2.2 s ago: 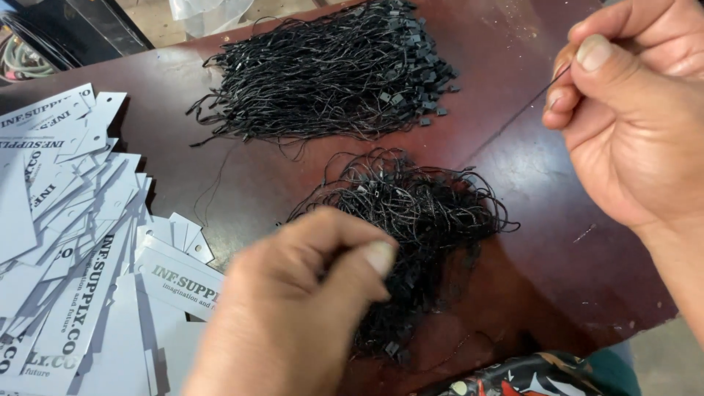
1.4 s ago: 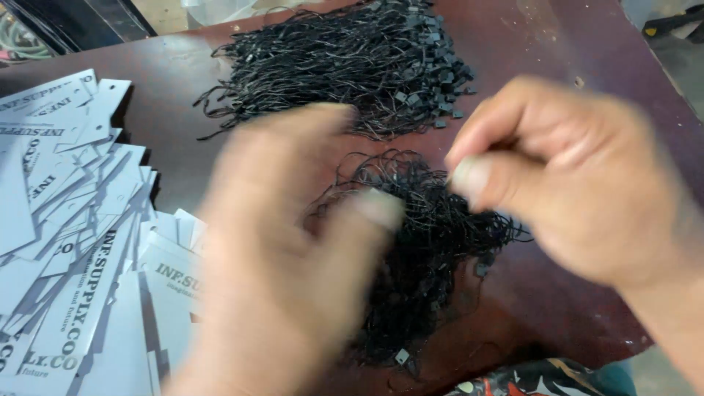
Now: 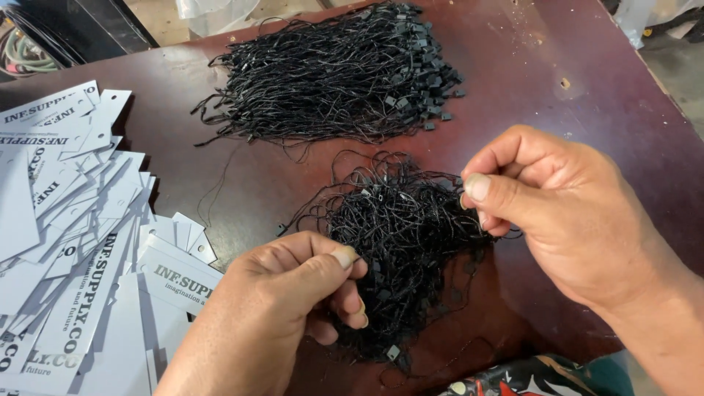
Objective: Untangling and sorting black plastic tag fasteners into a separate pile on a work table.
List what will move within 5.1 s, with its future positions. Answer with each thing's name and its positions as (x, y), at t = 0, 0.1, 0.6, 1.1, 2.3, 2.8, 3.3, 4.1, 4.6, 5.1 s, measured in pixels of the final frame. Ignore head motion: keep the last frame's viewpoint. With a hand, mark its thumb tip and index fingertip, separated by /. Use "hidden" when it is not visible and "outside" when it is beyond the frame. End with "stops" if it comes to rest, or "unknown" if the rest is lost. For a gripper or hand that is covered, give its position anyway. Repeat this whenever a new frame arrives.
black string tag fastener: (410, 225) (411, 221) (375, 151) (353, 59) hidden hidden hidden hidden hidden hidden
black string tag fastener: hidden hidden hidden hidden hidden hidden (477, 257) (478, 249) (458, 185) (464, 184)
left hand: (318, 230)/(327, 248) (309, 233)/(318, 250) (263, 188)/(272, 215) (256, 75)/(254, 91) (380, 253)/(369, 250) (381, 253)/(370, 250) (380, 255)/(374, 248) (405, 259)/(375, 209) (399, 213)/(408, 227) (477, 209)/(475, 227)
right hand: (482, 163)/(487, 157) (486, 158)/(493, 151) (484, 103)/(490, 96) (442, 38)/(479, 43) (452, 277)/(467, 275) (456, 291)/(460, 262) (512, 244)/(508, 248) (516, 245)/(501, 250) (502, 157)/(496, 131) (467, 149)/(484, 132)

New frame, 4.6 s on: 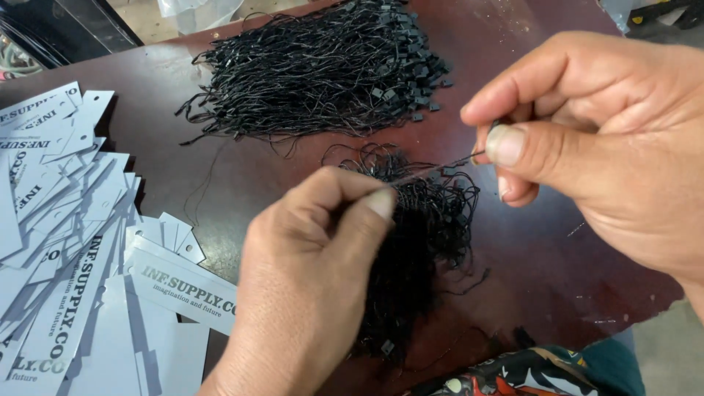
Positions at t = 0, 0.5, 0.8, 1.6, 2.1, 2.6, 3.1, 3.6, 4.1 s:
black string tag fastener: (440, 168) (443, 165) (469, 98) (359, 85) (341, 51) (337, 52) (325, 62) (331, 61) hidden
left hand: (383, 199)/(392, 213) (456, 189)/(455, 208) (345, 173)/(366, 184) (223, 110)/(238, 145) (222, 79)/(237, 95) (223, 84)/(226, 93) (215, 93)/(219, 100) (205, 101)/(218, 97) (289, 138)/(287, 124)
right hand: (482, 137)/(475, 112) (446, 130)/(462, 112) (591, 19)/(579, 37) (484, 62)/(488, 54) (446, 25)/(445, 30) (440, 32)/(439, 39) (425, 33)/(425, 42) (440, 28)/(436, 24) (468, 219)/(466, 204)

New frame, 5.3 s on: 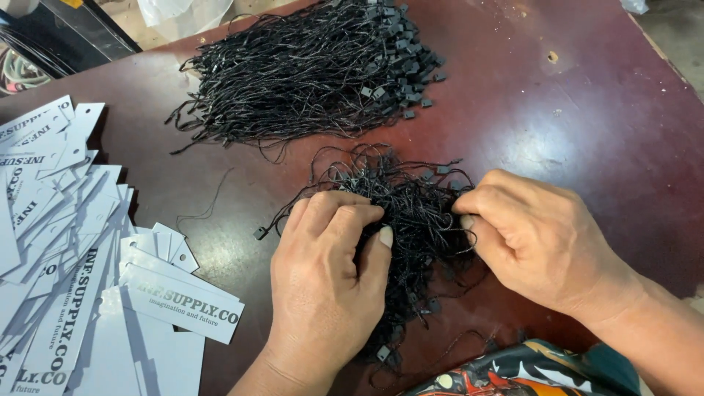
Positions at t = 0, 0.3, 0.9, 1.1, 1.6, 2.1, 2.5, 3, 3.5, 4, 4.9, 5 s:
black string tag fastener: hidden (456, 214) (467, 200) (470, 201) (499, 198) (474, 255) (494, 275) (489, 243) (484, 240) (492, 184) (331, 183) (330, 172)
left hand: (382, 228)/(377, 215) (382, 228)/(378, 217) (383, 231)/(377, 216) (382, 230)/(377, 216) (380, 236)/(371, 216) (450, 273)/(433, 189) (475, 290)/(469, 302) (467, 236)/(477, 259) (459, 230)/(467, 240) (427, 265)/(431, 283) (206, 178)/(217, 206) (207, 171)/(217, 200)
right hand: (476, 207)/(464, 210) (482, 204)/(481, 205) (495, 192)/(490, 188) (492, 190)/(469, 190) (523, 199)/(535, 192) (478, 272)/(482, 257) (470, 260)/(462, 252) (500, 256)/(489, 257) (493, 255)/(488, 253) (605, 51)/(636, 64) (466, 153)/(458, 177) (463, 140)/(459, 159)

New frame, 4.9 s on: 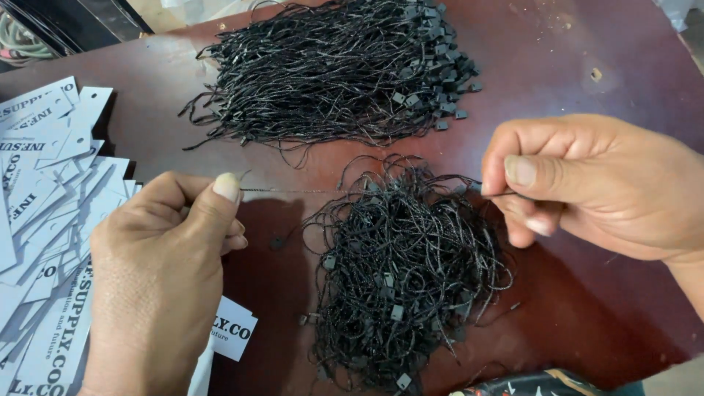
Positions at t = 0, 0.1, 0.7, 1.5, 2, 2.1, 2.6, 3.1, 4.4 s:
black string tag fastener: (363, 192) (365, 182) (343, 45) hidden hidden hidden hidden hidden hidden
black string tag fastener: hidden hidden hidden hidden hidden hidden hidden (486, 298) (430, 273)
left hand: (227, 178)/(237, 208) (229, 170)/(238, 202) (221, 69)/(220, 84) (369, 285)/(332, 223) (406, 315)/(366, 242) (409, 316)/(373, 248) (409, 303)/(387, 250) (414, 301)/(390, 255) (404, 280)/(413, 289)
right hand: (512, 172)/(498, 195) (518, 160)/(508, 179) (465, 22)/(481, 22) (531, 193)/(523, 164) (506, 265)/(503, 248) (501, 275)/(499, 251) (474, 305)/(508, 306) (504, 294)/(505, 292) (440, 269)/(438, 257)

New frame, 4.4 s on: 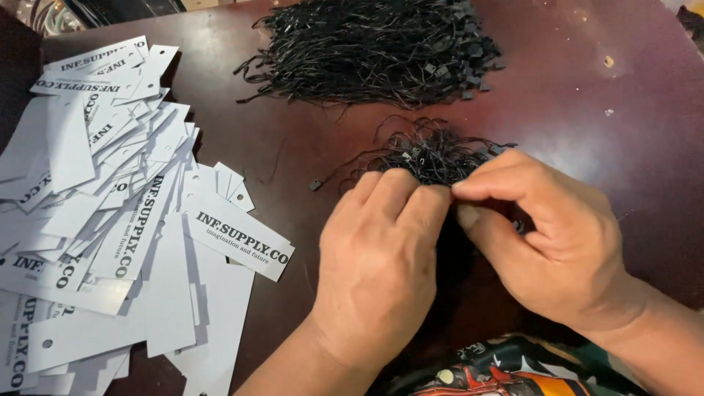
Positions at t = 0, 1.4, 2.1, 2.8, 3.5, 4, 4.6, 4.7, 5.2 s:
black string tag fastener: (453, 198) (448, 186) (451, 180) (446, 177) (443, 194) (448, 180) (450, 169) (451, 169) (447, 164)
left hand: (431, 199)/(438, 210) (448, 196)/(430, 157) (453, 203)/(440, 150) (419, 186)/(420, 195) (451, 207)/(439, 209) (437, 187)/(435, 206) (435, 204)/(429, 139) (443, 197)/(437, 135) (432, 175)/(432, 178)
right hand: (461, 201)/(460, 186) (452, 166)/(454, 181) (457, 178)/(452, 164) (455, 174)/(447, 162) (447, 193)/(441, 178) (452, 178)/(451, 170) (456, 162)/(456, 162) (452, 160)/(456, 166) (461, 163)/(456, 156)

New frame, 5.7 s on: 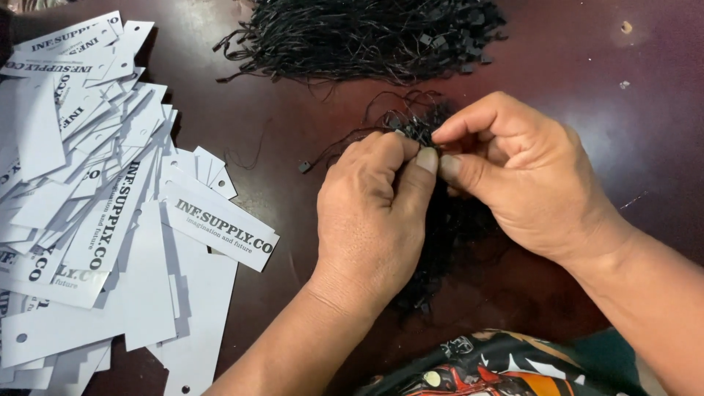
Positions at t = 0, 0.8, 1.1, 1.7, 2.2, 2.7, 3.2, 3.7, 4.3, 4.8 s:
black string tag fastener: (437, 151) (440, 149) (449, 148) (458, 146) (454, 144) (450, 141) (450, 142) (450, 138) (476, 121) (508, 85)
left hand: (426, 155)/(419, 175) (408, 161)/(418, 159) (428, 155)/(398, 89) (453, 173)/(377, 80) (480, 160)/(467, 30) (443, 170)/(449, 116) (442, 161)/(446, 149) (436, 149)/(431, 158) (449, 160)/(432, 164) (483, 167)/(479, 181)
right hand: (436, 164)/(442, 139) (461, 144)/(468, 132) (452, 148)/(464, 136) (461, 132)/(457, 140) (455, 141)/(459, 129) (451, 139)/(463, 131) (450, 139)/(463, 137) (455, 134)/(455, 127) (492, 73)/(503, 77) outside

